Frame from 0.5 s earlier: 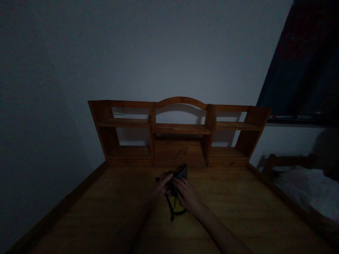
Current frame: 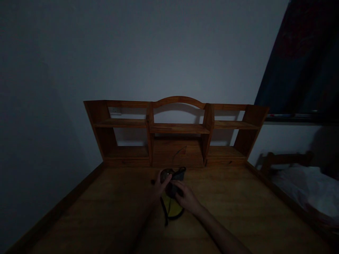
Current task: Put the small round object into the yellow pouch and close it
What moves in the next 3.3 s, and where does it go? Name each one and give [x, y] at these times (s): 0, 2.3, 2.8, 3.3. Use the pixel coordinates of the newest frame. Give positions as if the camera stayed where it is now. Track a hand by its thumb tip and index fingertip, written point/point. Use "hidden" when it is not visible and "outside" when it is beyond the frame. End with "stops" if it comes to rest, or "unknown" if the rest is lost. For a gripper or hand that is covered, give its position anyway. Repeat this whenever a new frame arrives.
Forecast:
left hand: [170, 176]/[168, 171] [169, 173]/[174, 174] unknown

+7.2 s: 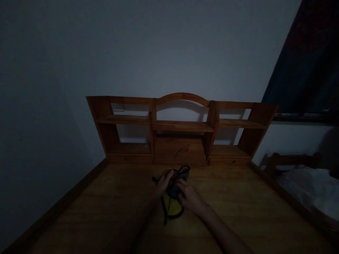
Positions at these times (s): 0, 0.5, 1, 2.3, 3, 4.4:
right hand: [182, 195]/[172, 186] [184, 193]/[173, 180] [182, 193]/[174, 186] [181, 190]/[175, 173] [184, 191]/[175, 174] [183, 191]/[177, 184]

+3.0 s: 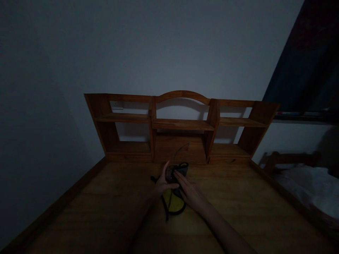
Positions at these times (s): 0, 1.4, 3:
left hand: [178, 186]/[171, 162] [176, 180]/[175, 169] [172, 173]/[174, 174]
right hand: [183, 190]/[175, 173] [183, 190]/[176, 182] [186, 187]/[176, 180]

